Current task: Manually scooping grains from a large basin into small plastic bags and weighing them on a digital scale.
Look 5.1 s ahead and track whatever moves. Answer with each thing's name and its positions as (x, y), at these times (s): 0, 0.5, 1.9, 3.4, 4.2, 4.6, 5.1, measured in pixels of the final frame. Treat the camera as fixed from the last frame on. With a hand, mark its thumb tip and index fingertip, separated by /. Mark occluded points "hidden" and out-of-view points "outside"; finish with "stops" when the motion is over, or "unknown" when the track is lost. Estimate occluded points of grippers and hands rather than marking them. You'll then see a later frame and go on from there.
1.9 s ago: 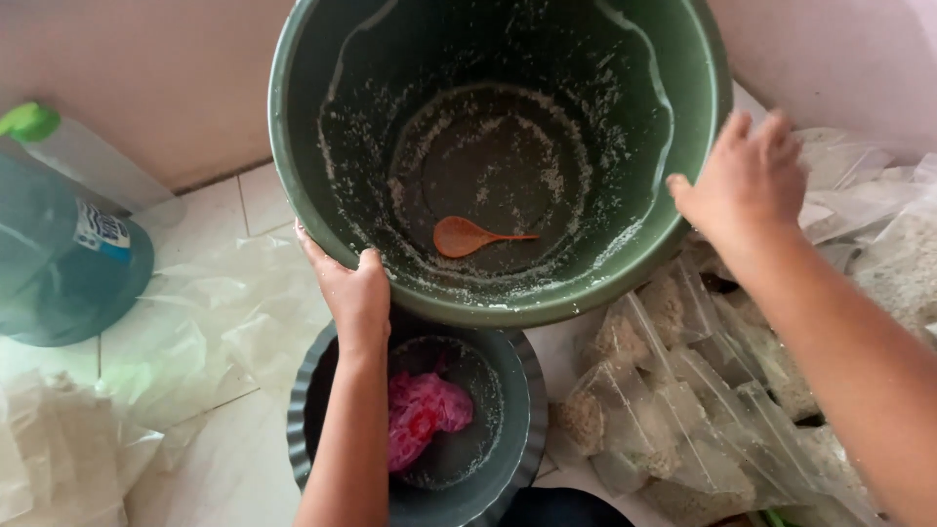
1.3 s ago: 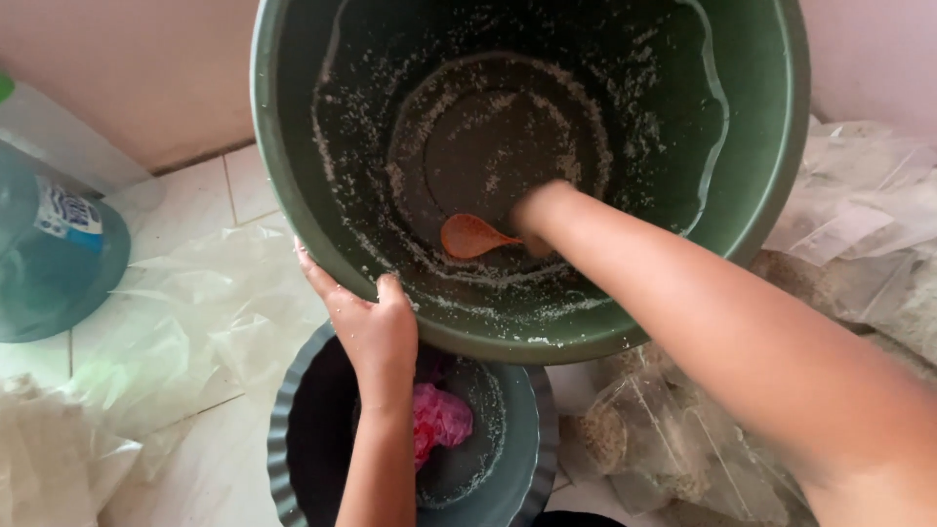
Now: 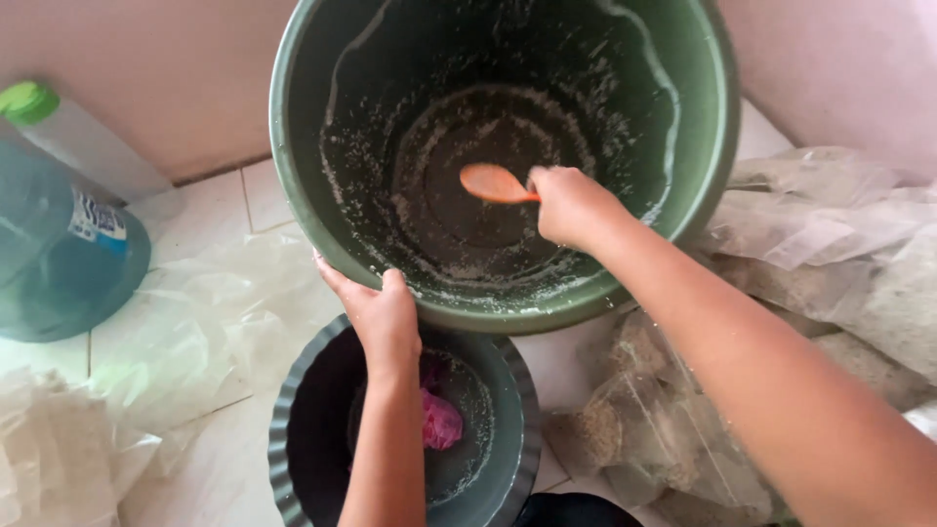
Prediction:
large dark green basin: (502, 139) (518, 119) hidden (465, 141) (368, 283) (362, 311) (362, 311)
dark gray bucket with ridged rim: (427, 432) (427, 432) (445, 168) (459, 184) (392, 322) (404, 344) (404, 344)
orange plastic spoon: (504, 186) (511, 159) hidden (482, 244) (446, 387) (434, 347) (617, 256)
left hand: (393, 271)/(315, 249) (403, 192)/(334, 194) (259, 138)/(227, 158) (387, 244)/(387, 253) (332, 449)/(346, 447) (360, 478)/(386, 463) (591, 388)/(582, 341)
right hand: (550, 210)/(536, 197) (552, 171)/(551, 178) (551, 277)/(543, 263) (561, 262)/(527, 260) (516, 385)/(508, 393) (482, 379)/(469, 373) (694, 301)/(682, 259)

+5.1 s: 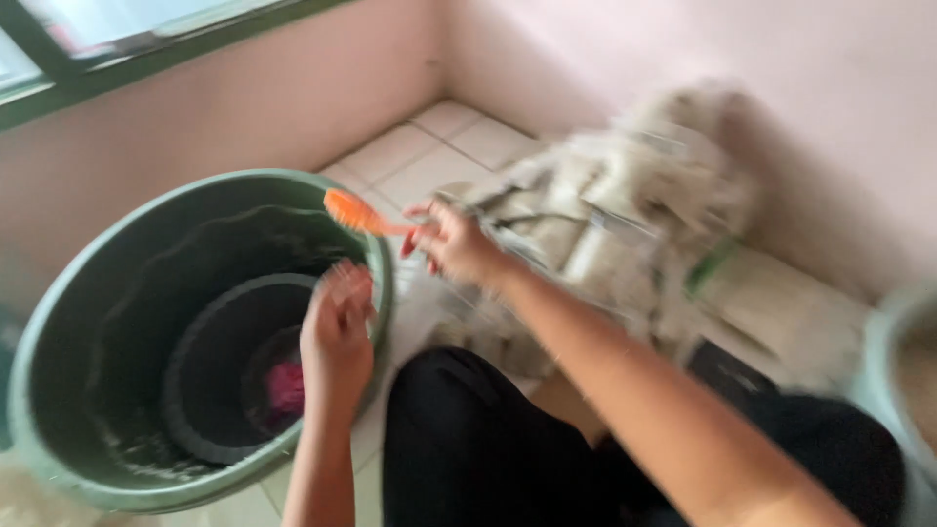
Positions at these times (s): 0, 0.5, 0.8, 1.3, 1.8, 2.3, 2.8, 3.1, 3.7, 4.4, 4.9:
orange plastic spoon: (366, 220) outside outside outside outside outside outside outside stops
small clear plastic bag: hidden hidden hidden hidden hidden hidden hidden hidden (850, 304) (894, 328) (929, 293)
left hand: (363, 301)/(350, 274) (639, 270)/(617, 229) (708, 298)/(683, 271) (744, 347)/(729, 328) (702, 372)/(701, 360) (786, 340)/(768, 322) (778, 361)/(773, 349) (761, 353)/(785, 329) (812, 306)/(797, 313) (904, 281)/(872, 285) (898, 284)/(892, 292)
right hand: (421, 235)/(409, 213) outside outside outside outside outside outside outside outside outside outside

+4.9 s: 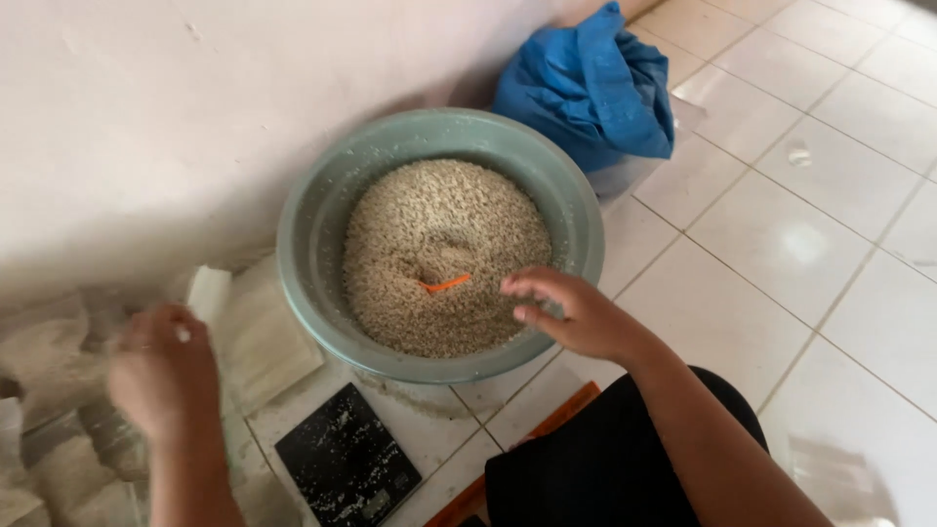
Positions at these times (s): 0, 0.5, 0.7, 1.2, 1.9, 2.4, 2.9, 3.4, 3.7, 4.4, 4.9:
small clear plastic bag: (206, 299) (171, 332) (203, 329) (454, 236) (463, 272) (449, 260) (480, 256) (454, 269) (430, 258) (357, 316) (363, 225)
left hand: (180, 322)/(188, 332) (208, 342)/(219, 343) (139, 332)/(143, 334) (433, 260)/(428, 248) (478, 286)/(460, 268) (460, 276)/(451, 285) (492, 291)/(451, 253) (491, 306)/(428, 228) (475, 286)/(399, 212) (424, 331)/(311, 277) (417, 242)/(319, 210)
right hand: (520, 314)/(505, 288) (522, 291)/(517, 268) (521, 288)/(516, 264) (465, 283)/(455, 223) (481, 292)/(468, 255) (473, 285)/(458, 263) (508, 250)/(493, 242) (480, 265)/(460, 248) (485, 224)/(488, 226) (555, 276)/(547, 247) (466, 377)/(491, 357)

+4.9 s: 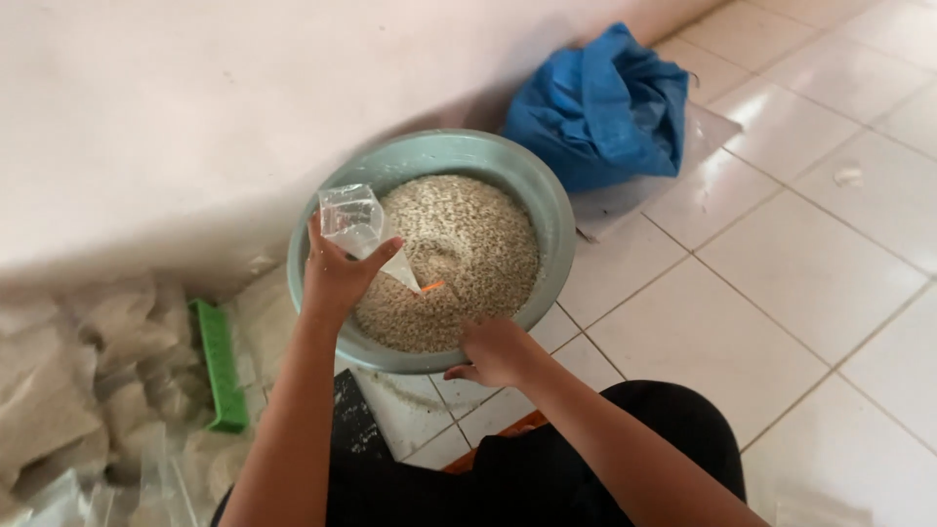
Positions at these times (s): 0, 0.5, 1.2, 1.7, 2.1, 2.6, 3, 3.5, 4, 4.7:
orange plastic spoon: (430, 287) (430, 287) (430, 287) (426, 279) (423, 273) (434, 285) (434, 255) (477, 221) (448, 237) (455, 218)
pale blue basin of grains: (432, 250) (415, 250) (402, 231) stops
small clear plastic bag: (360, 228) (351, 257) (363, 256) (362, 237) (349, 258) (360, 280) (364, 258) (376, 211) (386, 212) (397, 227)
left hand: (403, 244)/(327, 214) (388, 272)/(330, 234) (398, 280)/(341, 231) (395, 255)/(335, 218) (385, 278)/(325, 239) (389, 301)/(336, 266) (396, 277)/(341, 243) (407, 233)/(355, 200) (421, 238)/(365, 194) (426, 251)/(378, 206)
right hand: (448, 372)/(477, 356) (458, 374)/(482, 345) (428, 297)/(442, 281) (425, 288)/(427, 282) (455, 278)/(443, 272) (476, 299)/(469, 295) (477, 269)/(474, 266) (513, 233)/(511, 231) (491, 237)/(490, 238) (503, 223)/(507, 217)

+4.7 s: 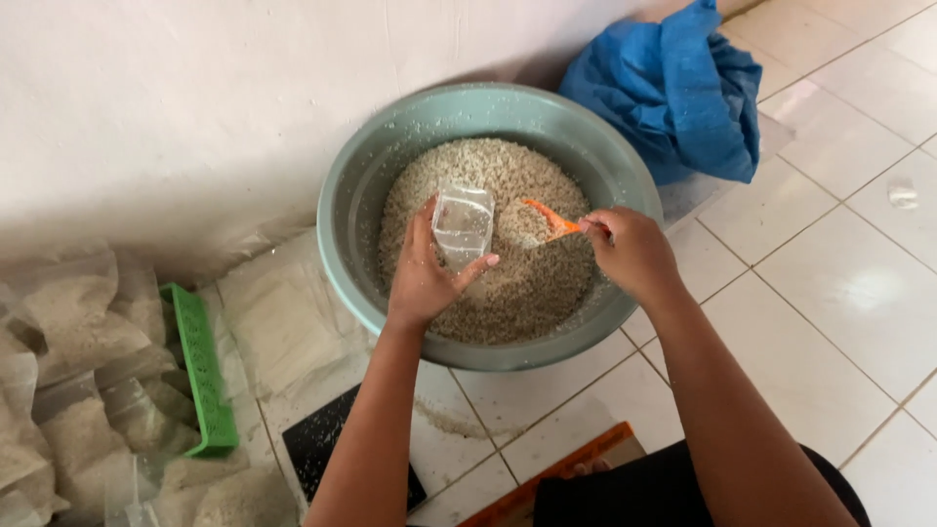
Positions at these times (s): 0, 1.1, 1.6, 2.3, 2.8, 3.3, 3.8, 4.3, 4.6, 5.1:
orange plastic spoon: (542, 222) (529, 243) (557, 339) (557, 339) (557, 339) (570, 307) (528, 347) (562, 270) (560, 269) (497, 285)
pale blue basin of grains: (490, 227) (490, 227) (490, 227) (511, 298) (502, 312) stops
small clear plastic bag: (463, 227) (467, 228) (443, 222) (448, 313) (447, 312) (445, 300) (466, 303) (493, 306) (504, 307) (499, 311)
left hand: (498, 260)/(440, 199) (500, 262)/(443, 202) (482, 246)/(412, 201) (487, 346)/(422, 292) (490, 353)/(425, 285) (489, 346)/(421, 272) (505, 349)/(444, 268) (523, 356)/(464, 271) (534, 354)/(474, 268) (527, 344)/(468, 273)
right hand: (590, 230)/(590, 223) (563, 260)/(557, 241) (503, 364)/(519, 318) (557, 424)/(549, 418) (570, 336)/(600, 344) (601, 297)/(614, 309) (557, 326)/(581, 344) (620, 257)/(638, 272) (620, 248)/(637, 265) (546, 263)/(550, 277)

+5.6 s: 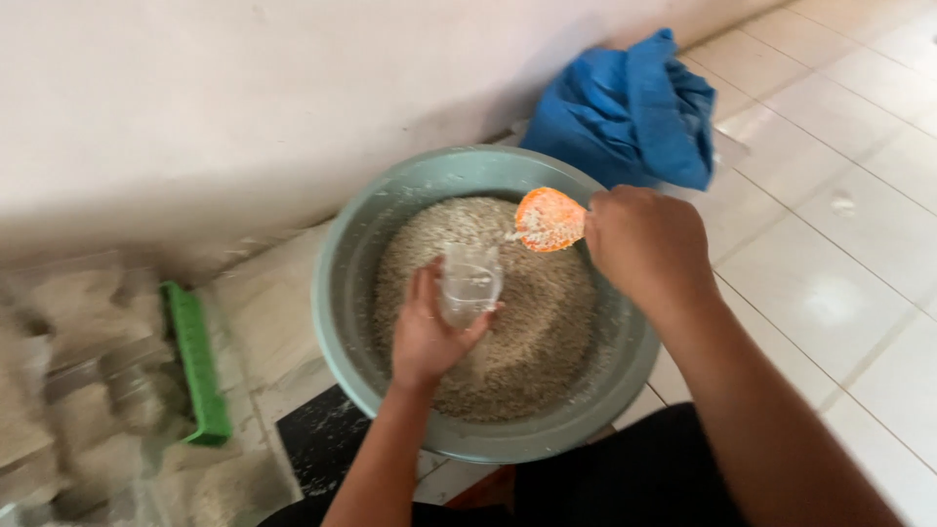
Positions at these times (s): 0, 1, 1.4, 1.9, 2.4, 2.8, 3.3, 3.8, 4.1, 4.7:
orange plastic spoon: (556, 221) (561, 274) (580, 241) (516, 284) (533, 249) (580, 300) (550, 327) (535, 302) (541, 264) (506, 268)
small clear plastic bag: (470, 284) (495, 295) (506, 290) (500, 303) (490, 296) (462, 289) (458, 287) (460, 289) (472, 290) (483, 298)
left hand: (493, 315)/(443, 256) (514, 339)/(469, 255) (515, 328)/(476, 256) (515, 340)/(471, 271) (503, 331)/(459, 270) (475, 319)/(436, 257) (472, 326)/(434, 260) (479, 318)/(437, 256) (490, 325)/(445, 255) (502, 327)/(455, 258)
right hand: (597, 218)/(614, 236) (591, 277)/(598, 285) (628, 254)/(635, 257) (553, 293)/(560, 307) (587, 262)/(594, 271) (610, 289)/(618, 296) (568, 315)/(587, 327) (571, 287)/(581, 302) (582, 270)/(589, 280) (560, 275)/(562, 286)

